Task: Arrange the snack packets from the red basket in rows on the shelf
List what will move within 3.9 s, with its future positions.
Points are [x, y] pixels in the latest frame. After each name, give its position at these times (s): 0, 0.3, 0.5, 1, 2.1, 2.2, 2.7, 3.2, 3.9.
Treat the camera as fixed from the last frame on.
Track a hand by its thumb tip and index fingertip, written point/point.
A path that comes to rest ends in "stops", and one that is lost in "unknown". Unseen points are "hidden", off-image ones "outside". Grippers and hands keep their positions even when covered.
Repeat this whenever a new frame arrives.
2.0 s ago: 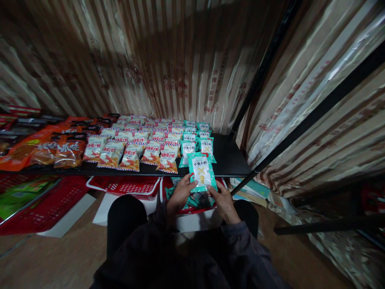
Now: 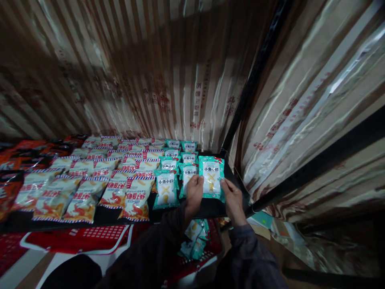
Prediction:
teal snack packet: [211, 177] [214, 167] [215, 160] [212, 151] [206, 150] [208, 149] [204, 150] stops
right hand: [221, 179]/[219, 177] [222, 170]/[221, 168] [223, 162]/[222, 161] [219, 153]/[216, 153] [214, 153]/[213, 152] [215, 152]/[214, 152] [211, 153]/[210, 154] [210, 154]/[208, 154] [209, 155]/[210, 152]

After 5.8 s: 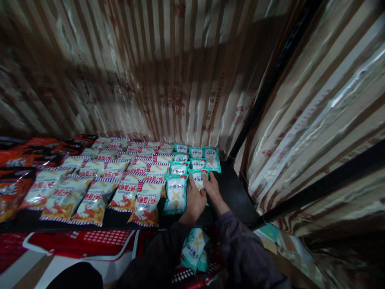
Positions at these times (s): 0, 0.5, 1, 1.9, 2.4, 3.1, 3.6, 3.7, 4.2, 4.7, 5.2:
left hand: [200, 190]/[189, 174] [200, 190]/[191, 175] [200, 189]/[191, 174] [199, 171]/[202, 163] [197, 168]/[199, 163] [195, 169]/[199, 164] [195, 168]/[198, 164] [196, 169]/[198, 164] [205, 200]/[207, 184] [201, 211]/[203, 193] [199, 205]/[205, 192]
right hand: [202, 173]/[203, 169] [202, 171]/[204, 170] [201, 171]/[202, 170] [207, 155]/[205, 155] [205, 153]/[202, 154] [203, 154]/[199, 155] [203, 153]/[200, 154] [205, 154]/[203, 153] [210, 174]/[209, 173] unknown

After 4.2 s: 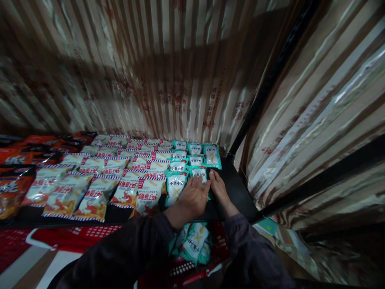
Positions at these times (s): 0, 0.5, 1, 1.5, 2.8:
left hand: [205, 196]/[208, 180] [201, 206]/[204, 189] [200, 201]/[206, 189] [198, 200]/[203, 188] [199, 236]/[204, 221]

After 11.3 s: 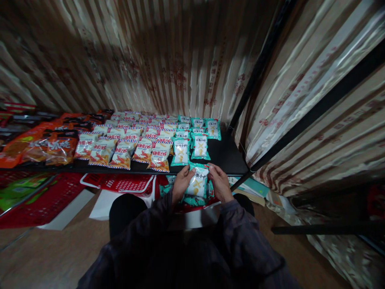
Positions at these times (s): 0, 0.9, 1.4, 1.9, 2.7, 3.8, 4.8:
teal snack packet: [197, 181] [194, 174] [200, 170] [198, 168] [204, 166] [204, 167] [200, 173]
left hand: [197, 168]/[196, 168] [188, 158]/[185, 164] [193, 158]/[191, 161] [198, 170]/[195, 171] [200, 169]/[196, 168] [198, 167]/[197, 167] [197, 163]/[195, 164]
right hand: [209, 167]/[207, 166] [206, 171]/[202, 170] [204, 179]/[204, 178] [204, 177]/[204, 175] [211, 178]/[213, 174] [209, 184]/[203, 174] [208, 182]/[207, 187]

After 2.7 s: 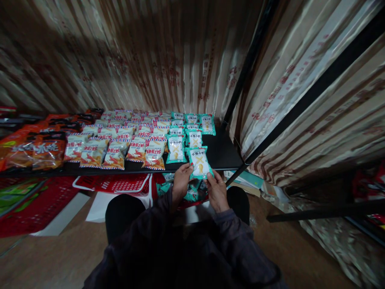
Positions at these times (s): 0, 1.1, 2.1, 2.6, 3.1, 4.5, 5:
teal snack packet: [199, 162] [199, 163] [196, 169] [196, 171] [197, 171] [204, 170] [201, 170]
left hand: [196, 165]/[192, 164] [194, 164]/[192, 163] [192, 159]/[190, 160] [191, 158]/[189, 163] [193, 156]/[191, 161] [201, 179]/[197, 172] [202, 182]/[197, 174]
right hand: [207, 173]/[208, 169] [205, 179]/[199, 169] [204, 177]/[204, 183] [203, 181]/[206, 181] [202, 183]/[207, 182] [213, 161]/[213, 163] [211, 163]/[217, 157]

